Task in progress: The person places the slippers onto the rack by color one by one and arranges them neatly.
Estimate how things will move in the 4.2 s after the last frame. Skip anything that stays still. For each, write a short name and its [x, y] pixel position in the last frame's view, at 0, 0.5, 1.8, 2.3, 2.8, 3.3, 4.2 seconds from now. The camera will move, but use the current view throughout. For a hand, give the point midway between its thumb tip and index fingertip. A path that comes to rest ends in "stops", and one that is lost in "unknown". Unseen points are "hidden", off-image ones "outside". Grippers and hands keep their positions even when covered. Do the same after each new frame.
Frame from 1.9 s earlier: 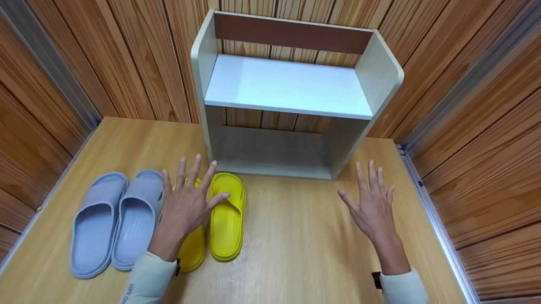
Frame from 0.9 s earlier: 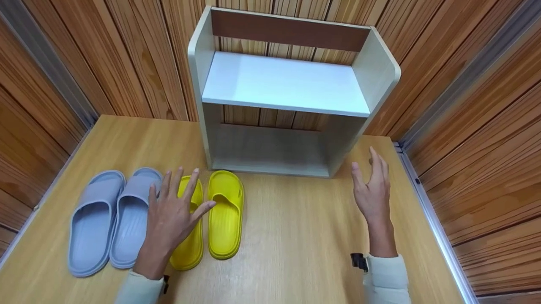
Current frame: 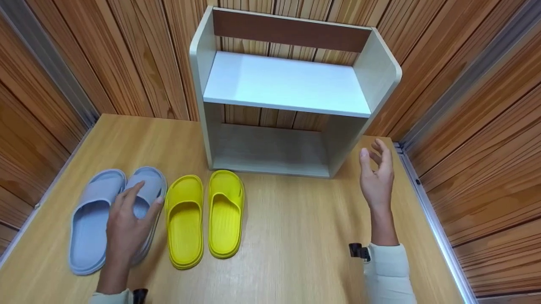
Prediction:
left hand: [157, 190] [125, 196] [72, 219] [74, 225] [75, 232] [75, 247] [74, 250]
right hand: [374, 146] [377, 132] [385, 95] [375, 100] [372, 104] stops

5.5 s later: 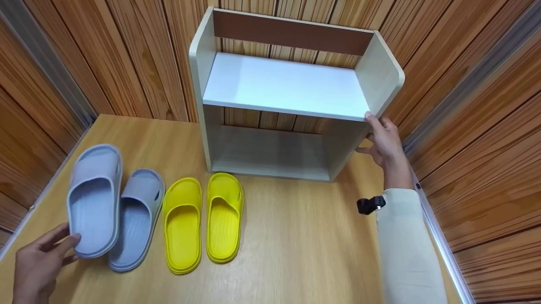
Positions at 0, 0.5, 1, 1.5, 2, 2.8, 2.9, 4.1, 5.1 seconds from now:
gray left-foot slipper: [95, 200] [136, 187] [153, 183] [168, 178] [189, 173] [213, 150] [213, 146] [225, 102] [227, 95]
left hand: [80, 228] [116, 213] [131, 207] [144, 203] [162, 200] [184, 177] [185, 172] [204, 122] [208, 106]

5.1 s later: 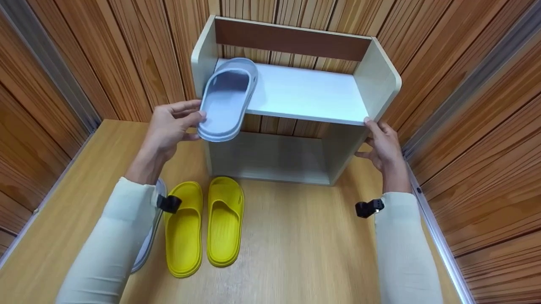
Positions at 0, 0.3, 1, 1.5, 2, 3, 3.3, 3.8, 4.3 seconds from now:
left hand: [209, 111] [210, 108] [208, 108] [199, 109] [181, 118] [149, 172] [144, 183] [142, 196] [141, 209]

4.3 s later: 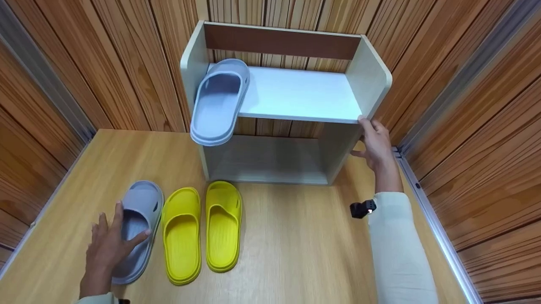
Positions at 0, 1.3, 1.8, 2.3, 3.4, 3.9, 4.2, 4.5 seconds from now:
gray right-foot slipper: [138, 232] hidden [132, 231] [131, 218] [139, 206] [139, 200] [148, 192] hidden

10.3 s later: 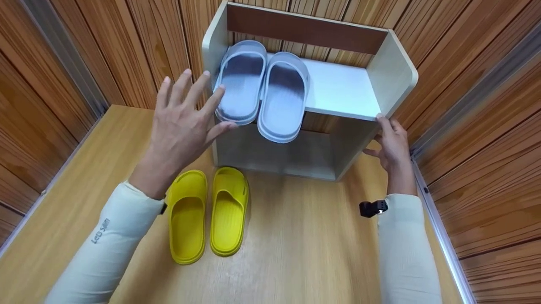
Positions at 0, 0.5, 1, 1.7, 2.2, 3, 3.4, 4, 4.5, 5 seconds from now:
yellow left-foot slipper: [187, 216] [187, 216] [187, 216] [187, 216] [187, 216] [190, 217] [190, 219] [190, 217] [191, 215] [199, 212]
left hand: [234, 107] [208, 114] [199, 146] [190, 183] [183, 192] [178, 208] [178, 209] [176, 207] [176, 205] [183, 202]

